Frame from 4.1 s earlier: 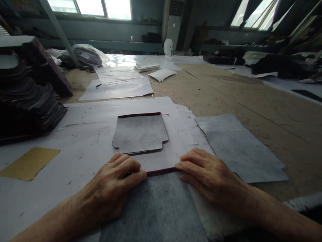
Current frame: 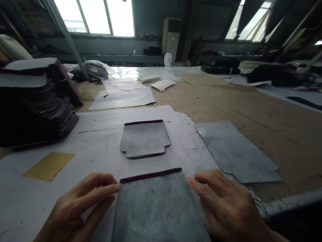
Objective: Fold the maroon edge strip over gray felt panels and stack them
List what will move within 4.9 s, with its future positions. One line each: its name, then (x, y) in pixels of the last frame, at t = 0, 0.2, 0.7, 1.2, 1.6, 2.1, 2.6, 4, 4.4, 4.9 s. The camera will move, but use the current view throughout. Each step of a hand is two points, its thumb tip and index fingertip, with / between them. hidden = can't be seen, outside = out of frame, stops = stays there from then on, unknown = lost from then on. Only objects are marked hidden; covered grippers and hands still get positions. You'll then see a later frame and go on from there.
gray felt panel with maroon edge: (155, 210) (162, 209) (167, 213) (167, 211) (165, 210) (167, 210) (172, 212) (147, 153) (146, 139) (154, 141)
left hand: (112, 197)/(124, 185) (151, 183)/(163, 180) (176, 174)/(182, 174) (177, 172)/(176, 177) (178, 167)/(180, 174) (174, 172)/(177, 171) (176, 169)/(177, 172) (134, 128)/(134, 135) (131, 120)/(135, 121) (150, 130)/(151, 117)
right hand: (204, 189)/(187, 182) (205, 185)/(190, 178) (200, 191)/(183, 184) (196, 192)/(185, 196) (197, 193)/(182, 189) (201, 185)/(189, 182) (190, 174)/(186, 174) (166, 119)/(170, 126) (158, 116)/(161, 119) (158, 117)/(160, 119)

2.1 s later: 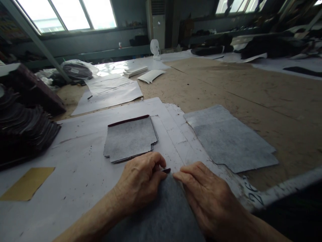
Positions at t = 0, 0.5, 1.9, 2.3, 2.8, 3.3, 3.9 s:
gray felt panel with maroon edge: (152, 215) (156, 217) (130, 156) (134, 139) (141, 140) (131, 138) (137, 138)
left hand: (161, 171)/(164, 169) (159, 169)/(161, 172) (109, 130)/(114, 138) (113, 121)/(118, 120) (134, 128)/(134, 114) (138, 137)/(140, 122) (137, 131)/(132, 111)
right hand: (187, 183)/(174, 181) (175, 172)/(171, 173) (147, 114)/(153, 122) (144, 112)/(147, 114) (143, 113)/(147, 114) unknown

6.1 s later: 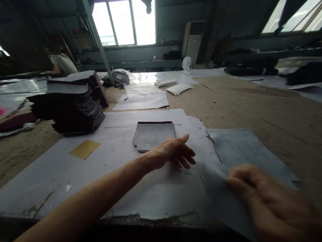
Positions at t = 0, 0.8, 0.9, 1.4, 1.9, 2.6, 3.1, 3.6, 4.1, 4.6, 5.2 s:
gray felt panel with maroon edge: hidden (156, 194) (156, 194) (156, 194) (158, 192) (156, 192) (151, 191) (147, 187) (145, 185) (144, 184) (149, 190)
left hand: (190, 135)/(195, 157) (152, 167)/(160, 159) (152, 166)/(163, 159) (150, 167)/(162, 168) (151, 167)/(161, 169) (153, 169)/(158, 174) (137, 163)/(148, 164) (138, 166)/(146, 168) (125, 167)/(137, 163) (117, 185)/(129, 176) (114, 189)/(128, 178)

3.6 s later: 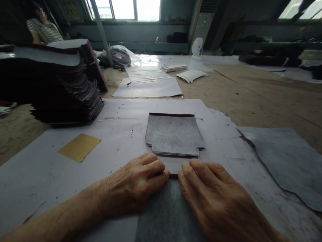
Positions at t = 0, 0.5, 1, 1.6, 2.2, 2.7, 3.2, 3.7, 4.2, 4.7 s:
gray felt panel with maroon edge: (174, 212) (171, 210) (170, 210) (176, 217) (184, 220) (185, 226) (200, 195) (172, 138) (161, 140) (176, 136)
left hand: (160, 182)/(169, 183) (141, 182)/(157, 177) (133, 216)/(147, 198) (127, 219)/(147, 201) (126, 210)/(147, 199) (168, 217)/(169, 214) (165, 169)/(162, 168) (158, 113)/(160, 114) (157, 115)/(156, 116) (157, 112)/(158, 102)
right hand: (193, 188)/(176, 177) (176, 184)/(159, 175) (178, 182)/(149, 174) (178, 187)/(147, 178) (182, 176)/(180, 179) (193, 212)/(190, 215) (243, 166)/(250, 177) (191, 114)/(193, 117) (187, 117)/(188, 115) (262, 151)/(260, 150)

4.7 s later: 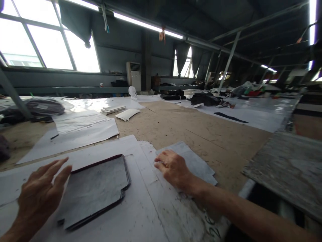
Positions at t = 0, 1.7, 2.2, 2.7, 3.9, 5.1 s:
gray felt panel with maroon edge: (190, 163) (184, 163) (194, 152) hidden outside outside
left hand: (70, 171)/(74, 157) (178, 195)/(184, 187) (178, 187)/(177, 183) (171, 176)/(171, 175) outside/(105, 219) outside/(108, 234)
right hand: (163, 166)/(162, 166) (179, 165)/(184, 171) (186, 144)/(188, 148) unknown

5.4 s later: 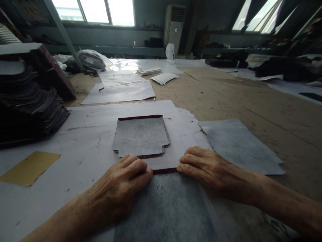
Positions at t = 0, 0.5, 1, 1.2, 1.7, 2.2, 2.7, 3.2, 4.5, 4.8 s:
gray felt panel with maroon edge: (162, 207) (160, 204) (163, 204) (163, 207) (149, 211) (150, 210) (146, 209) (144, 206) (154, 218) (155, 226)
left hand: (139, 178)/(156, 176) (140, 178)/(158, 175) (139, 177)/(158, 174) (140, 176)/(158, 175) (132, 175)/(151, 170) (129, 180)/(140, 176) (115, 184)/(134, 176) (114, 215)/(130, 202) (114, 228)/(130, 210) (116, 225)/(132, 208)
right hand: (186, 170)/(179, 174) (195, 173)/(185, 171) (207, 167)/(191, 170) (210, 159)/(193, 160) (164, 179)/(154, 177) (162, 179)/(146, 173) (145, 183)/(136, 184) (145, 180)/(127, 173) (145, 179)/(132, 181) (144, 180)/(125, 177)

